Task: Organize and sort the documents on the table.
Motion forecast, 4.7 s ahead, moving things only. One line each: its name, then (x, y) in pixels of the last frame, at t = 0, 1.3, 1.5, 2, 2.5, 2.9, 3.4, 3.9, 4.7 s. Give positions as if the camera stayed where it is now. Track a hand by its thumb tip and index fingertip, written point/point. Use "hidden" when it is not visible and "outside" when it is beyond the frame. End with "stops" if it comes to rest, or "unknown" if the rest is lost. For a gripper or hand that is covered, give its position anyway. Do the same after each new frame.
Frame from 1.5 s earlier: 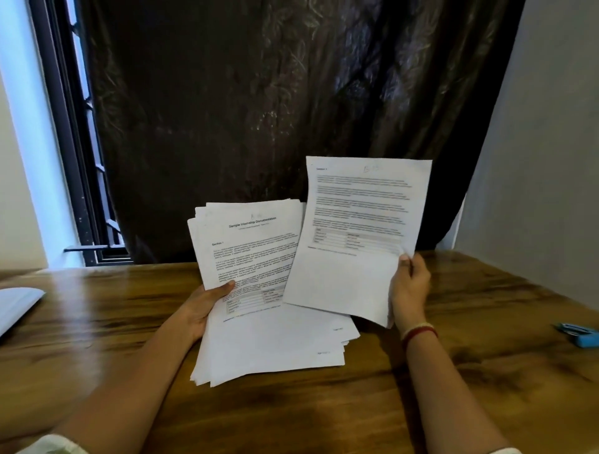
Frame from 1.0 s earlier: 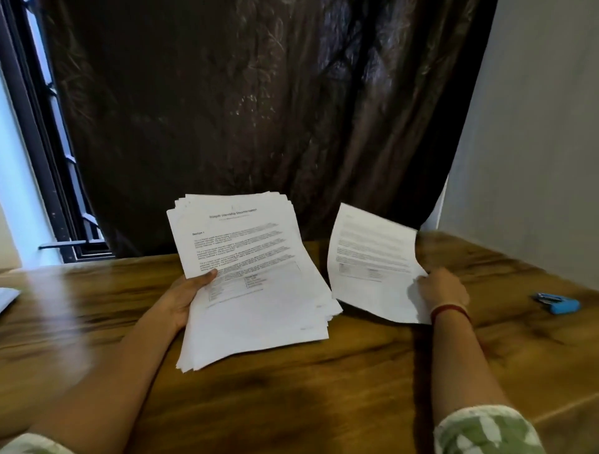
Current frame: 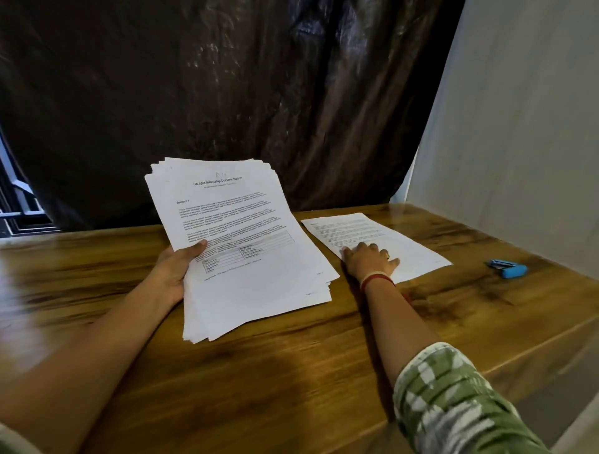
stack of printed papers: (241, 248) (239, 251) (241, 255) (229, 261) (186, 277) (265, 258) (269, 266) (262, 264) (165, 266)
printed paper sheet: (376, 243) (408, 273) (416, 277) (394, 297) (394, 297) (394, 297) (394, 297) hidden hidden
internship documentation title sheet: (243, 245) (243, 253) (244, 257) (231, 261) (260, 252) (394, 235) (403, 267) stops
health report title sheet: hidden hidden hidden hidden hidden (268, 258) (273, 268) (262, 264) (288, 282)
left hand: (211, 244)/(210, 232) (208, 251)/(208, 236) (209, 254)/(211, 239) (194, 260)/(197, 245) (194, 259)/(198, 246) (228, 259)/(232, 246) (234, 260)/(235, 246) (226, 259)/(229, 247) (131, 255)/(134, 259)
right hand: (344, 248)/(362, 243) (353, 270)/(376, 264) (350, 266)/(375, 258) (264, 252)/(279, 249) (308, 246)/(303, 249) (434, 223)/(447, 226) (438, 243)/(457, 241) (293, 225)/(298, 235) (323, 254)/(329, 253)

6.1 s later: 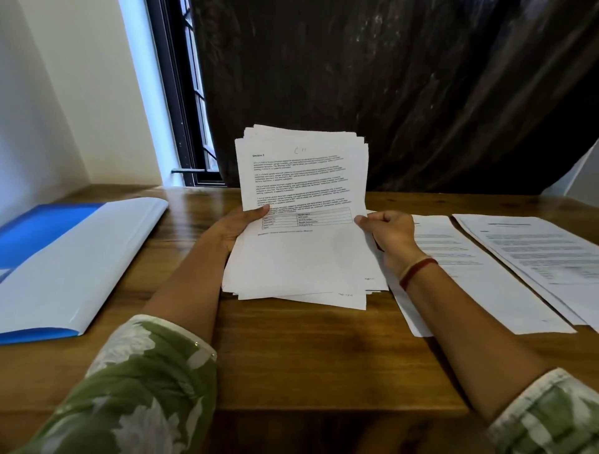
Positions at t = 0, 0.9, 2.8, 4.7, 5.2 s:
stack of printed papers: (301, 217) (280, 191) (274, 182) hidden hidden
printed paper sheet: (303, 217) (445, 270) (445, 298) hidden hidden
printed paper sheet: hidden (283, 191) (431, 219) (477, 266) (477, 266)
printed paper sheet: hidden hidden (279, 180) (390, 166) (304, 257)
left hand: (270, 211)/(277, 204) (258, 203)/(265, 198) (254, 199)/(256, 196) unknown
right hand: (353, 217)/(361, 220) (485, 247)/(491, 250) (483, 241)/(485, 243) (409, 215)/(403, 208) (350, 249)/(350, 232)

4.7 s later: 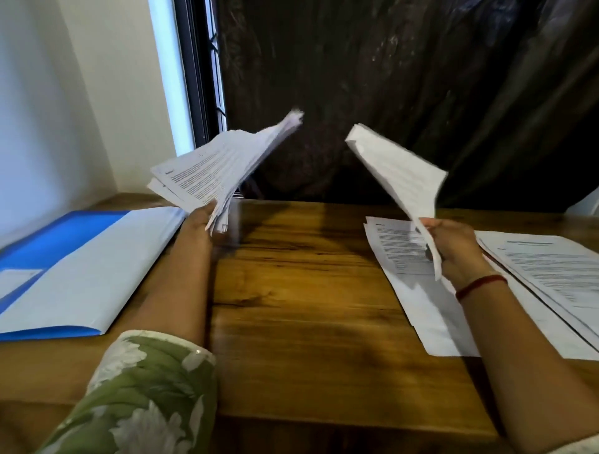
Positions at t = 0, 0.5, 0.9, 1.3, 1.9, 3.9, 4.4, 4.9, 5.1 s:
stack of printed papers: hidden hidden hidden (290, 208) (296, 215) hidden hidden (443, 176) (455, 182)
printed paper sheet: (402, 183) (317, 269) (323, 267) (348, 277) (355, 285) stops
printed paper sheet: hidden hidden hidden (291, 206) (298, 213) (354, 208) (515, 182) outside outside
right hand: (423, 231)/(416, 223) (362, 262)/(363, 246) (346, 266)/(368, 251) (373, 265)/(392, 252) (384, 235)/(388, 226) (410, 241)/(405, 235) (577, 235)/(586, 233) outside outside

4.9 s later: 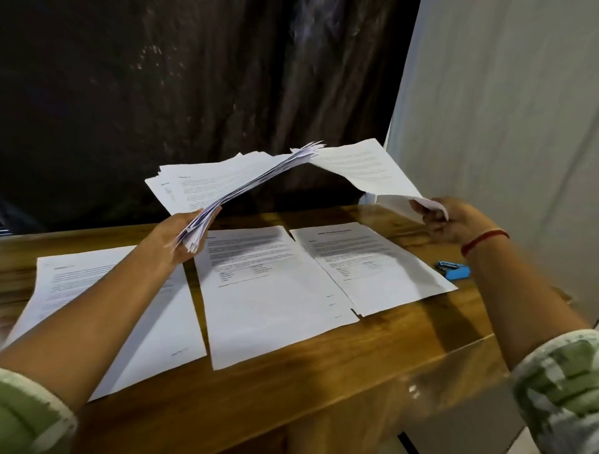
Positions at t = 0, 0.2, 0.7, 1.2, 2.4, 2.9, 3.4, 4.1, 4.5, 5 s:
stack of printed papers: (220, 185) (235, 190) (241, 226) (142, 247) hidden hidden (69, 257) (85, 263) (44, 281) (87, 261)
printed paper sheet: (370, 173) (371, 204) (357, 264) stops
printed paper sheet: hidden hidden (247, 225) (82, 251) hidden (222, 228) (261, 276) (208, 299) stops
printed paper sheet: hidden hidden hidden hidden hidden hidden outside outside (76, 247) (250, 244)
left hand: (207, 210)/(215, 212) (215, 212)/(222, 219) (204, 223)/(210, 217) (95, 238)/(108, 229) unknown
right hand: (421, 208)/(414, 205) (424, 230)/(420, 232) (406, 227)/(411, 229) (204, 232)/(214, 232) unknown

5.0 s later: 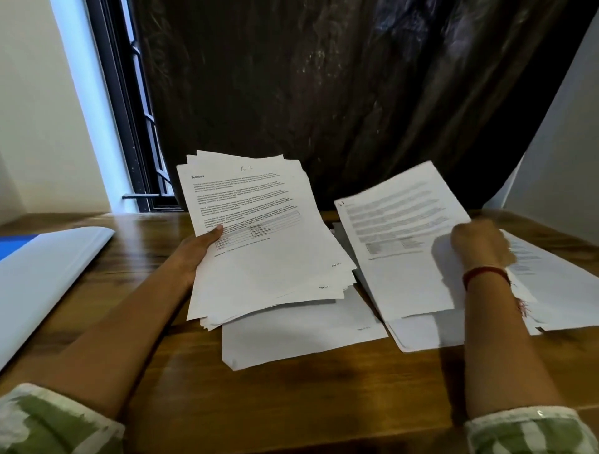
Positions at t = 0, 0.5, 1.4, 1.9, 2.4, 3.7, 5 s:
stack of printed papers: (262, 239) (261, 239) (271, 247) (274, 221) (278, 193) (377, 245) (217, 202)
printed paper sheet: (407, 239) (413, 279) (437, 293) stops
printed paper sheet: (262, 234) (263, 236) (278, 238) (400, 168) (413, 170) (511, 267) (511, 267)
printed paper sheet: hidden hidden hidden hidden (281, 190) (381, 241) hidden
right hand: (466, 231)/(474, 232) (443, 245)/(469, 231) (341, 227)/(334, 239) (409, 236)/(417, 243) (461, 214)/(468, 215) (491, 218)/(491, 212) unknown

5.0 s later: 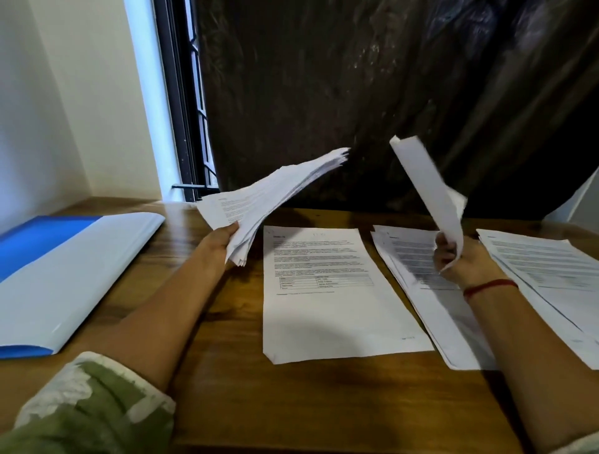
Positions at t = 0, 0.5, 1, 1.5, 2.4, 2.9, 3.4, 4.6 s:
stack of printed papers: (262, 197) (323, 196) (392, 195) (420, 237) (342, 246) (277, 237) (170, 171) (229, 193)
printed paper sheet: hidden hidden (588, 201) (593, 298) (585, 289) stops
printed paper sheet: hidden hidden hidden (423, 236) (346, 243) (348, 228) (304, 240) (203, 304)

